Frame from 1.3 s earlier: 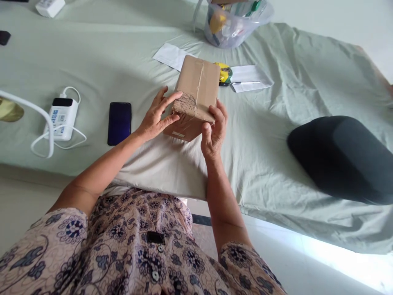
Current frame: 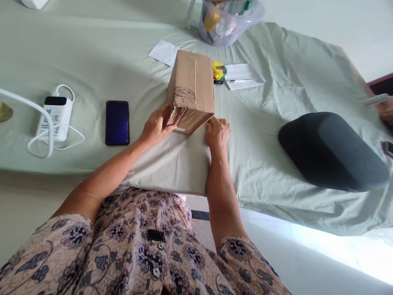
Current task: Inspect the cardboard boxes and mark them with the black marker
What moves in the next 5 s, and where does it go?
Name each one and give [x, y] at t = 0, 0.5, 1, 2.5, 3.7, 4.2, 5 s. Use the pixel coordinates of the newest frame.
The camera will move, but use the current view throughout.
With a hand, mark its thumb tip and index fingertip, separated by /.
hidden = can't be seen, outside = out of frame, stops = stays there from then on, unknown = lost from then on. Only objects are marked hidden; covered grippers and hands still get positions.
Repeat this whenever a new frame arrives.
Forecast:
black marker: hidden [241, 106] [191, 130] [239, 110] [216, 123] stops
dark blue smartphone: [117, 123] [117, 123] [117, 123] [117, 123] [132, 126] [162, 127] [177, 128]
left hand: [173, 127]/[169, 108] [175, 125]/[169, 121] [173, 124]/[168, 123] [165, 114]/[161, 115] [128, 105]/[127, 109] [154, 101]/[150, 109] [166, 104]/[162, 113]
right hand: [208, 125]/[205, 119] [219, 122]/[243, 101] [181, 137]/[180, 130] [235, 120]/[233, 108] [235, 115]/[226, 114] [165, 171]/[158, 160] [175, 171]/[174, 163]

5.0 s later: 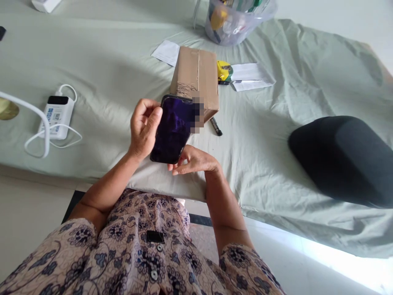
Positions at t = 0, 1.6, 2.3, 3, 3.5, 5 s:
brown cardboard box: [195, 84] [194, 88] [195, 85] [198, 92] [193, 92] [192, 103]
dark blue smartphone: [173, 129] [120, 122] stops
left hand: [159, 105]/[157, 113] [178, 134]/[173, 104] [176, 127]/[173, 98] [167, 126]/[172, 115] [186, 121]/[173, 82] [165, 121]/[169, 92]
right hand: [171, 174]/[171, 165] [184, 133]/[197, 118] [182, 129]/[198, 111] [205, 123]/[213, 104] [191, 128]/[196, 112] [219, 116]/[228, 99]

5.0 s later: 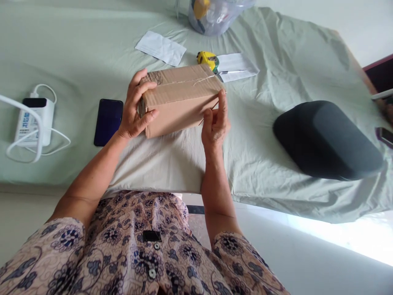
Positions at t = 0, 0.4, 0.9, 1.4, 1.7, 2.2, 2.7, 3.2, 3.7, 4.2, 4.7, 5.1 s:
brown cardboard box: [181, 98] [179, 96] [169, 91] [168, 87] [173, 84] [180, 84] [178, 80] [174, 89] [173, 89] [173, 87] [172, 87] [176, 91]
left hand: [156, 119]/[156, 87] [146, 107]/[145, 69] [126, 91]/[125, 68] unknown
right hand: [208, 110]/[216, 92] [204, 111]/[217, 90] [192, 113]/[197, 103] [193, 111]/[195, 115] [195, 111]/[199, 116] [174, 117]/[212, 105] [204, 110]/[204, 108] [211, 110]/[205, 115] [203, 110]/[203, 114] [192, 118]/[197, 117] [184, 120]/[194, 119] [182, 116]/[198, 117]

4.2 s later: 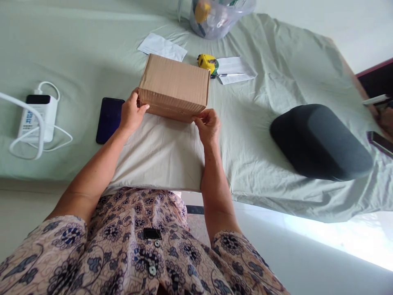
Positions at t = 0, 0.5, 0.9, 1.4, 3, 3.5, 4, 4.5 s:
brown cardboard box: [174, 87] [174, 88] [177, 91] [182, 91] [166, 83] [170, 85] [169, 82] [171, 85]
left hand: [148, 106]/[143, 96] [154, 114]/[143, 100] [164, 113]/[144, 103] [167, 117]/[152, 109] [153, 96]/[136, 79] [153, 92]/[144, 81] [146, 84]/[158, 91] [137, 73]/[161, 89]
right hand: [193, 118]/[197, 118] [185, 120]/[195, 119] [183, 115]/[198, 117] [180, 115]/[205, 108] [184, 118]/[187, 108] [165, 127]/[162, 121] [157, 130]/[164, 116] [189, 122]/[202, 102]

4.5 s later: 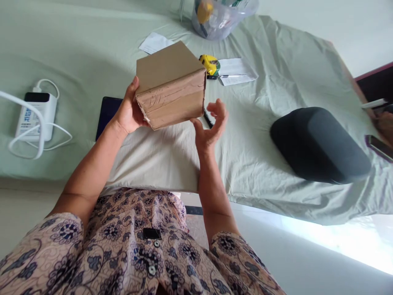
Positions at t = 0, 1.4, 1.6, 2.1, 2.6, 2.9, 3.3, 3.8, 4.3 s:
brown cardboard box: [172, 85] [177, 92] [178, 93] [179, 91] [178, 87] [177, 85] [178, 85] [173, 85] [170, 82]
left hand: [138, 73]/[162, 89] [166, 109]/[160, 82] [174, 116]/[161, 88] [170, 111]/[161, 85] [163, 112]/[157, 95] [157, 119]/[153, 98] [156, 121]/[154, 100] [156, 115]/[139, 85] [176, 119]/[140, 87]
right hand: [189, 123]/[203, 103] [191, 119]/[193, 110] [177, 121]/[193, 110] [195, 115]/[197, 106] [187, 117]/[195, 108] [183, 124]/[190, 113] [179, 125]/[188, 117] [170, 127]/[178, 120] [163, 130]/[163, 121]

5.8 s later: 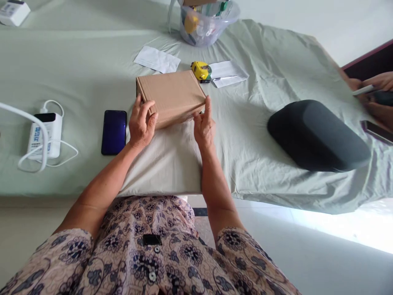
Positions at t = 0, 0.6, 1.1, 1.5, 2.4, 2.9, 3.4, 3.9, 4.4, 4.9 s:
brown cardboard box: [171, 98] [171, 94] [172, 93] [175, 93] [175, 90] [174, 89] [176, 90] [172, 92] [172, 96] [168, 95]
left hand: [156, 114]/[153, 103] [155, 112]/[144, 102] [152, 117]/[140, 101] [163, 124]/[145, 104] [156, 122]/[137, 106] [154, 124]/[138, 107] [156, 120]/[141, 105] [160, 120]/[136, 101] unknown
right hand: [193, 113]/[201, 99] [192, 118]/[191, 115] [185, 124]/[194, 112] [175, 124]/[205, 106] [186, 121]/[200, 108] [188, 122]/[200, 108] [187, 120]/[199, 107] [190, 117]/[195, 114] [196, 117]/[196, 116] [185, 121]/[193, 115]

